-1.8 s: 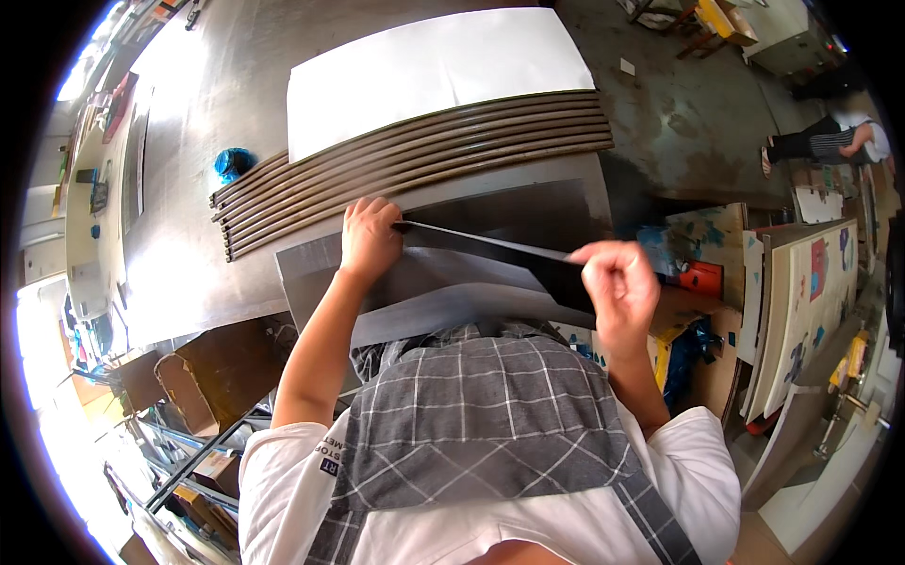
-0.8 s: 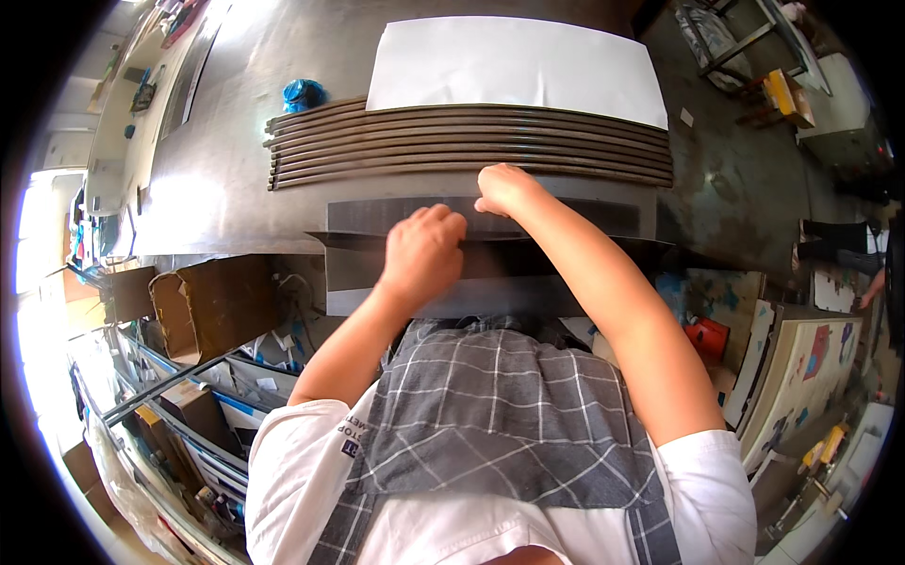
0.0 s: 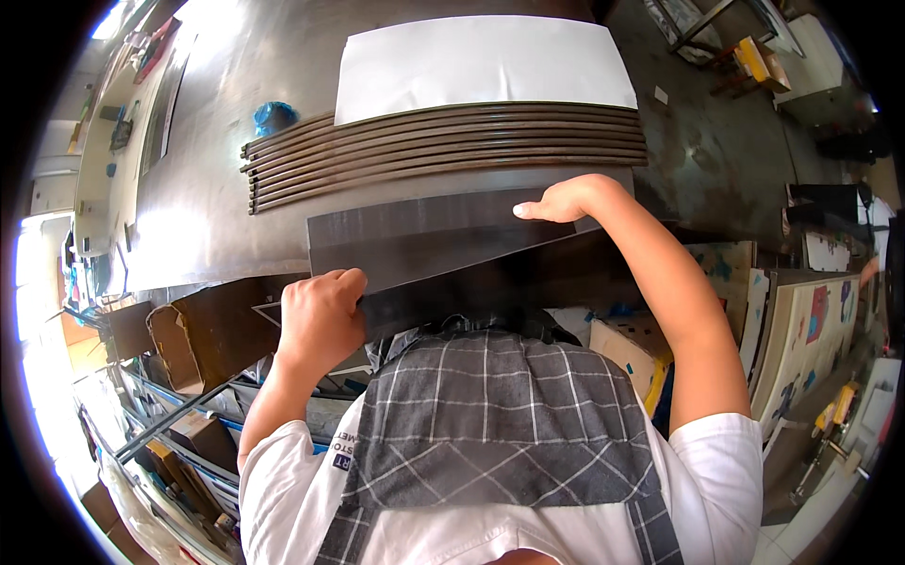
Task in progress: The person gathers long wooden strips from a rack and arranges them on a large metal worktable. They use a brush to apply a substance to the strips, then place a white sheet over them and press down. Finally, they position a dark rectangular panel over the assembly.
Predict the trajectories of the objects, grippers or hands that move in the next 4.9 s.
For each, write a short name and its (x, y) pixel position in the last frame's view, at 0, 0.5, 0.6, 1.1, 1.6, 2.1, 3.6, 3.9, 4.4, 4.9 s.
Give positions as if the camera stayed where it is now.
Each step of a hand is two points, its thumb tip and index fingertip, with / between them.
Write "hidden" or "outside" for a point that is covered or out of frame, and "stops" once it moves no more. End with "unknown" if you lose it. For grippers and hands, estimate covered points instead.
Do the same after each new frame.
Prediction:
flexible sheet, dark on one side and white on the other: (460, 288) (478, 234) (478, 231) (485, 193) (499, 62) (495, 73) (485, 72) (492, 76) stops
left hand: (341, 299)/(344, 292) (317, 253)/(319, 237) (319, 246)/(320, 234) (277, 211)/(282, 194) (362, 87)/(348, 94) (367, 106)/(351, 101) (338, 134)/(330, 142) (412, 120)/(406, 109) (454, 169)/(450, 150) (473, 233)/(472, 210)
right hand: (516, 206)/(545, 204) (645, 228)/(637, 216) (640, 216)/(636, 205) (670, 168)/(658, 161) (641, 92)/(642, 96) (632, 118)/(631, 119) (636, 120)/(637, 121) (571, 107)/(580, 89) (641, 161)/(641, 160) (601, 201)/(608, 186)

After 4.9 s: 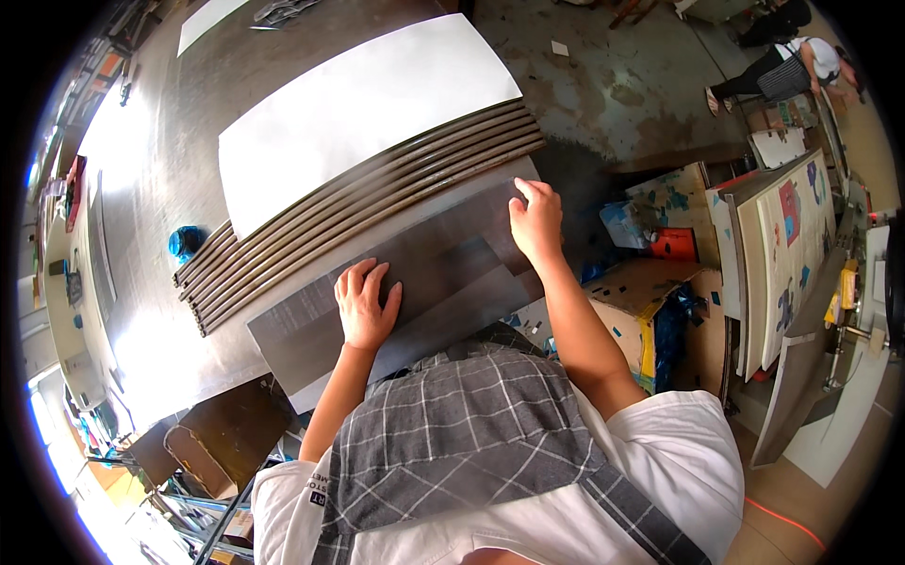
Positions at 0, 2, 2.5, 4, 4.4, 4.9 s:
flexible sheet, dark on one side and white on the other: (413, 280) (415, 303) (410, 293) (344, 116) (364, 113) (359, 122)
left hand: (396, 286)/(385, 266) (343, 283)/(345, 266) (352, 304)/(353, 299) (152, 271)/(146, 255) (273, 186)/(254, 200) (279, 208)/(260, 205)
right hand: (515, 200)/(518, 182) (531, 289)/(529, 292) (515, 198)/(510, 195) (572, 50)/(552, 42) (523, 88)/(522, 91) (528, 105)/(530, 106)

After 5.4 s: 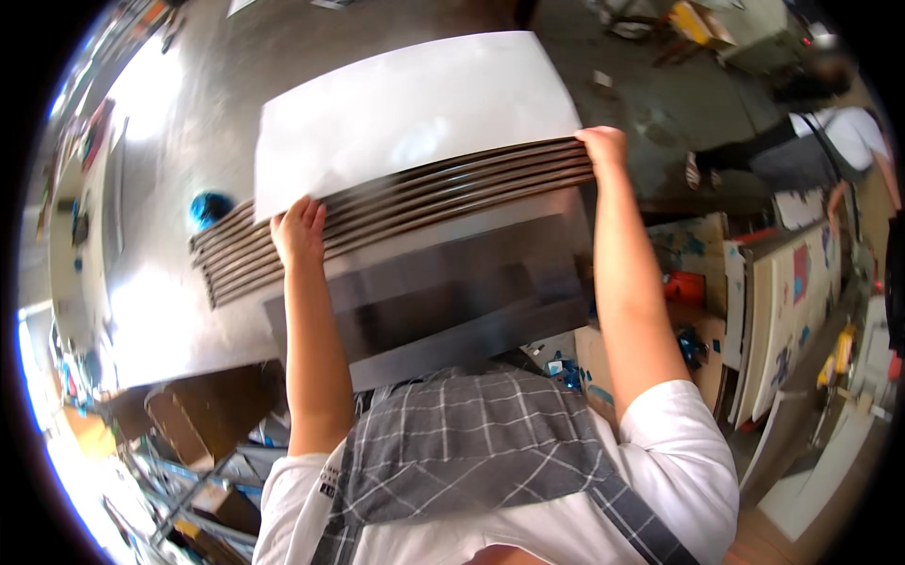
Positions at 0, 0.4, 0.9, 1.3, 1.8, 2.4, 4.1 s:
left hand: (302, 199)/(292, 197) (269, 219)/(270, 221) (278, 221)/(273, 226) (335, 198)/(332, 188) (363, 212)/(356, 202) (412, 297)/(407, 274) unknown
right hand: (577, 134)/(578, 134) (582, 132)/(583, 133) (582, 131)/(583, 133) (566, 127)/(578, 104) (564, 162)/(572, 148) (560, 233)/(565, 218) (556, 212)/(570, 215)

